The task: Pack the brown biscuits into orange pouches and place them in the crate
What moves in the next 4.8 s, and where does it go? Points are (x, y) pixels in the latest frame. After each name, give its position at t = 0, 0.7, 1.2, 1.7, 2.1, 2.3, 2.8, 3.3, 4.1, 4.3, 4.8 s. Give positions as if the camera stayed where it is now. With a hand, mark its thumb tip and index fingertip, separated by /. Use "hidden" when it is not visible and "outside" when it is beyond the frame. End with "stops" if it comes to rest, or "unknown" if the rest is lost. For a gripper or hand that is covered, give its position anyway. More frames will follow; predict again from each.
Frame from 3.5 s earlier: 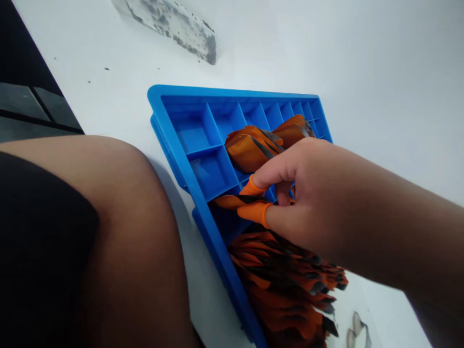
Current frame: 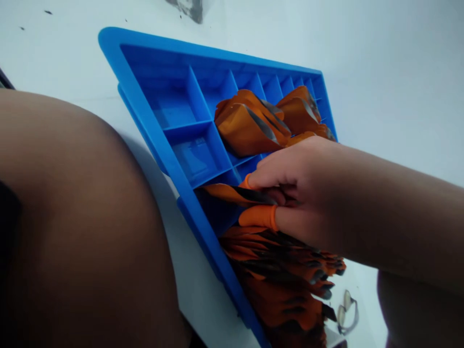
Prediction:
filled orange pouch: (231, 194) (247, 191) (247, 191) (247, 191) (247, 191) (247, 191) (247, 191) (247, 191) (247, 191) (247, 191) hidden
empty orange pouch: hidden (330, 249) (330, 249) (330, 249) (319, 232) (323, 230) (359, 262) (392, 295) outside outside outside

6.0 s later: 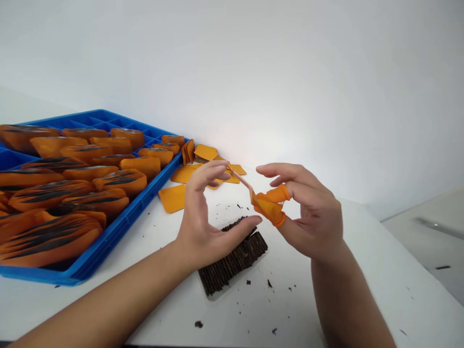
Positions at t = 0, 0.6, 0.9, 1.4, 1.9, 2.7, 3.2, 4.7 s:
empty orange pouch: (250, 191) (246, 221) (247, 210) (246, 207) (241, 208) (228, 205) (215, 206) (237, 217)
left hand: (256, 220)/(228, 169) (255, 228)/(255, 202) (257, 226)/(250, 192) (264, 226)/(260, 201) (244, 219)/(245, 182) (231, 210)/(246, 207) (226, 208)/(230, 198) (233, 217)/(238, 209)
right hand: (259, 203)/(263, 207) (237, 233)/(256, 230) (265, 204)/(264, 202) (260, 216)/(251, 219) (261, 211)/(253, 220) (251, 213)/(229, 216) (225, 225)/(217, 223) (273, 229)/(269, 212)

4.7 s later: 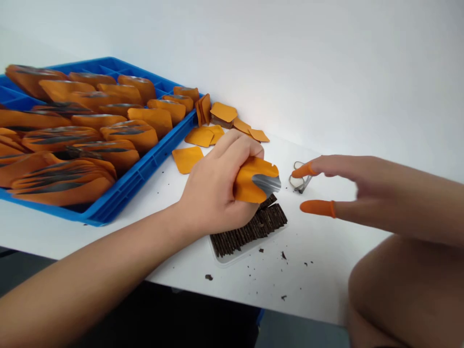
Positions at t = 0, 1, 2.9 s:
empty orange pouch: (255, 181) (265, 195) (267, 187)
left hand: (251, 181)/(258, 171) (263, 199)/(268, 185) (268, 196)/(274, 186)
right hand: (297, 201)/(294, 183) (285, 215)/(290, 202) (286, 205)/(296, 204)

